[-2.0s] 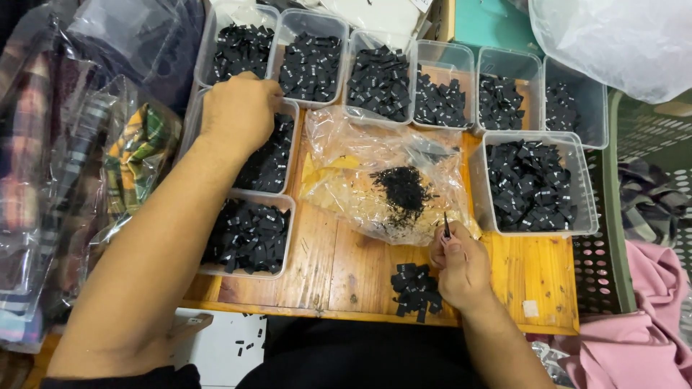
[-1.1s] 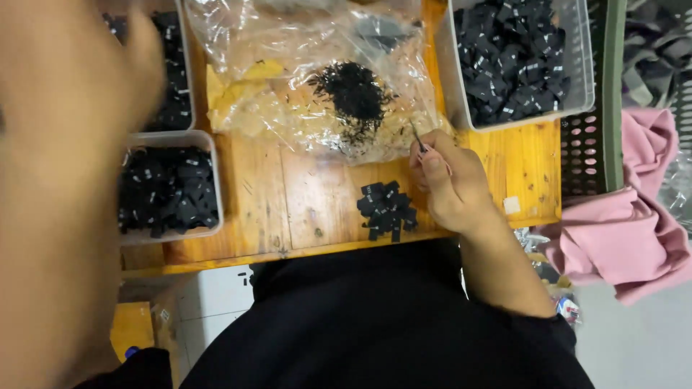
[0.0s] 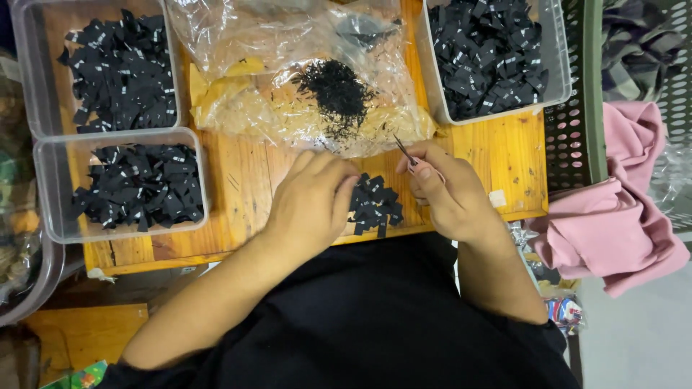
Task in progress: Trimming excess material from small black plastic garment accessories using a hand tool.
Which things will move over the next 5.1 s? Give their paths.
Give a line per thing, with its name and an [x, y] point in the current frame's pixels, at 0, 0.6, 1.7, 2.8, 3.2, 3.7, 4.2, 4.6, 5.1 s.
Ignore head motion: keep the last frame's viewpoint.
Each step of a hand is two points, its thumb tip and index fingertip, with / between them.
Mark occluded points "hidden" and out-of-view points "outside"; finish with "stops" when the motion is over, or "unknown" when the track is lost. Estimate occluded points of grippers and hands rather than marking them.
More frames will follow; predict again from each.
thread snips with pink handle: [412, 162] [412, 163] [390, 155] [356, 159] [356, 159] [356, 158] [353, 155] [355, 147] [353, 154]
small black garment label: hidden hidden [347, 169] [325, 144] [329, 144] [331, 142] stops
left hand: [354, 178]/[356, 178] [353, 195]/[351, 196] [335, 164]/[347, 158] [322, 145]/[327, 137] [324, 146]/[329, 140] [325, 146]/[329, 138] [324, 142]/[326, 136] [324, 139]/[327, 132] [322, 138]/[325, 130]
right hand: [423, 165]/[398, 172] [423, 167]/[398, 178] [362, 161]/[361, 159] [353, 162]/[350, 161] [349, 162]/[346, 165] [352, 157]/[347, 167] [355, 152]/[351, 168] [363, 142]/[352, 169] [358, 149]/[349, 166]

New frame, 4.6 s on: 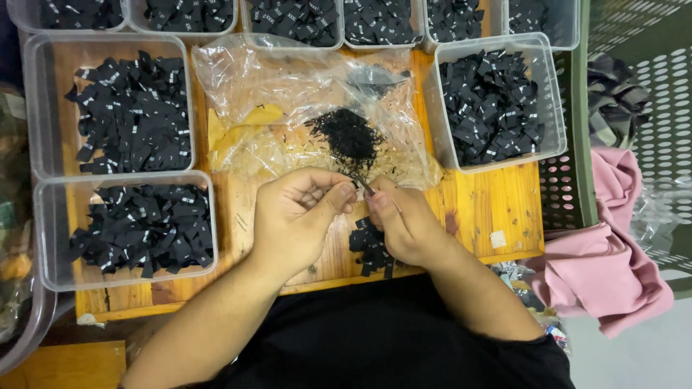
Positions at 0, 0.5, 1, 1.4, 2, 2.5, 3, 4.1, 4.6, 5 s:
thread snips with pink handle: [373, 194] [371, 200] [371, 200] [377, 192] [382, 188] [382, 187] [383, 186] [393, 194] [393, 200] [400, 195]
small black garment label: [355, 185] [353, 188] [353, 188] [352, 180] [341, 164] [339, 167] [337, 164] [361, 185] [365, 192] [360, 184]
left hand: [346, 188]/[350, 182] [346, 189]/[350, 181] [348, 191]/[351, 185] [343, 186]/[349, 175] [336, 177]/[337, 151] [336, 181]/[341, 149] [336, 178]/[335, 145] [354, 190]/[362, 166] [358, 191]/[368, 182] [352, 189]/[359, 172]
right hand: [382, 191]/[368, 215] [377, 197]/[364, 211] [377, 197]/[367, 211] [387, 190]/[372, 208] [395, 186]/[379, 211] [392, 185]/[377, 209] [392, 185]/[375, 206] [369, 195]/[371, 191] [370, 199]/[373, 190] [369, 195]/[375, 180]

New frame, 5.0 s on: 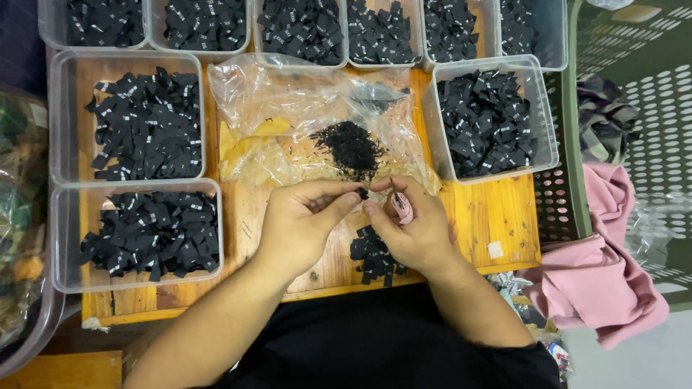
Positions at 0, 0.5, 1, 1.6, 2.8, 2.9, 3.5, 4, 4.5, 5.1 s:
thread snips with pink handle: [400, 204] [405, 206] [402, 206] [406, 203] [414, 202] [413, 202] [401, 207] [409, 205] [408, 202] [411, 193]
small black garment label: [362, 193] [368, 201] [366, 205] [368, 205] [371, 206] [374, 210] [365, 203] [365, 197] [368, 203] [366, 204]
left hand: [354, 197]/[361, 182] [365, 210]/[368, 193] [361, 208]/[358, 181] [361, 206]/[360, 190] [370, 211]/[372, 196] [371, 211]/[374, 198] [367, 201]/[366, 190] [362, 203]/[364, 194] [362, 205]/[365, 200] [327, 177]/[346, 196]
right hand: [370, 205]/[376, 190] [370, 204]/[373, 199] [371, 208]/[371, 202] [371, 206]/[373, 202] [376, 202]/[375, 197] [377, 201]/[374, 196] [367, 212]/[369, 206] [375, 205]/[373, 201] [372, 206]/[372, 200] [383, 200]/[380, 200]

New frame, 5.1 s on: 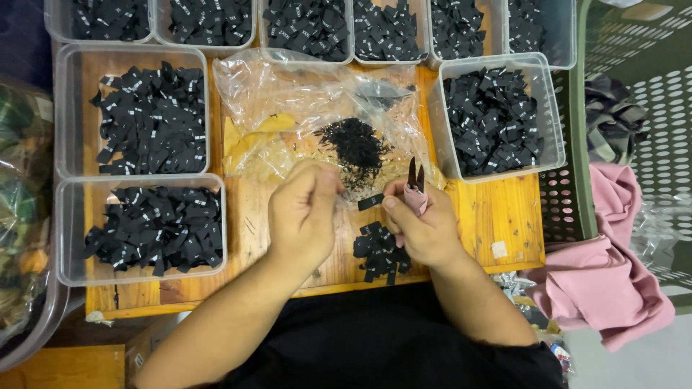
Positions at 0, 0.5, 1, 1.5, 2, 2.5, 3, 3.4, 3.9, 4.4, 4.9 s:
thread snips with pink handle: [415, 191] [409, 195] [381, 204] [378, 208] [378, 208] [374, 207] [374, 206] [372, 204] [379, 195] [373, 203] [373, 201]
small black garment label: [370, 202] [376, 197] [359, 188] [359, 192] [359, 193] [358, 191] [355, 191] [355, 188] stops
left hand: [331, 174]/[349, 194] [369, 199]/[374, 190] [349, 190]/[355, 184] [353, 194]/[357, 187] [353, 194]/[356, 186] [351, 194]/[355, 188] [349, 195]/[353, 191] [348, 193]/[353, 190] [348, 188]/[354, 181] stops
right hand: [387, 198]/[384, 198] [382, 197]/[378, 190] [375, 205]/[369, 195] [375, 213]/[370, 206] [377, 209]/[369, 209] [376, 208]/[369, 211] [374, 209]/[369, 212] [376, 206]/[373, 216] [389, 196]/[380, 219] [379, 203]/[372, 210] [377, 202]/[372, 208]

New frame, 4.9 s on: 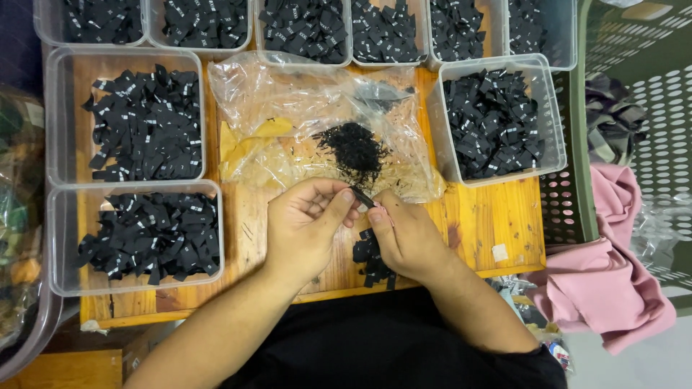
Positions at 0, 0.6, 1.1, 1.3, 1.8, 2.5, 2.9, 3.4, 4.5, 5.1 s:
thread snips with pink handle: [373, 205] [376, 204] [374, 204] [375, 204] [376, 204] [374, 205] [375, 206] [374, 208] [388, 198] [385, 197]
small black garment label: [354, 190] [356, 189] [357, 193] [358, 192] [358, 193] [358, 193] [357, 195] [357, 198] [344, 188] [340, 182]
left hand: [348, 194]/[352, 188] [349, 195]/[351, 190] [353, 197]/[354, 191] [353, 197]/[355, 191] [353, 197]/[358, 191] [354, 198]/[357, 194] [353, 201]/[357, 198] [356, 205]/[359, 202] [328, 191]/[345, 180] [329, 187]/[340, 174]
right hand: [377, 207]/[372, 212] [384, 204]/[375, 214] [379, 206]/[373, 214] [378, 206]/[375, 215] [383, 206]/[374, 215] [378, 207]/[375, 216] [377, 210]/[376, 217] [378, 210]/[376, 216] [385, 206]/[390, 184] [374, 204]/[374, 171]

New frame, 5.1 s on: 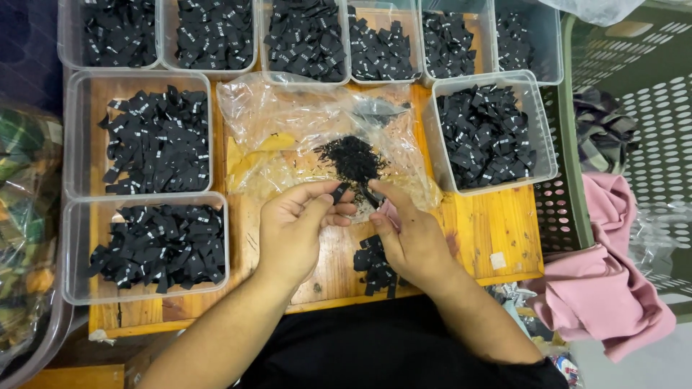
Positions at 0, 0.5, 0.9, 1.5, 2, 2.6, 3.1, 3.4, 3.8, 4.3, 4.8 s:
thread snips with pink handle: [383, 206] [392, 209] [394, 208] [402, 202] [418, 197] [408, 218] [413, 214] [446, 202] [453, 207] [447, 206] [423, 205]
small black garment label: [339, 192] [341, 193] [344, 192] [366, 210] [373, 202] hidden hidden hidden hidden hidden hidden
left hand: [329, 198]/[339, 185] [322, 198]/[341, 182] [338, 202]/[342, 180] [357, 219]/[360, 187] [358, 214]/[359, 185] [347, 53]/[364, 64] [350, 53]/[377, 33] [382, 144]/[402, 119] [370, 257]/[370, 251] [376, 247]/[372, 245] [372, 240]/[368, 236]
right hand: [372, 213]/[372, 182] [369, 207]/[389, 188] [375, 205]/[391, 186] [376, 207]/[375, 201] [391, 204]/[386, 183] [384, 225]/[381, 206] [389, 219]/[385, 195] [422, 200]/[408, 194] [424, 209]/[421, 195] [418, 210]/[414, 194] [397, 212]/[391, 203]

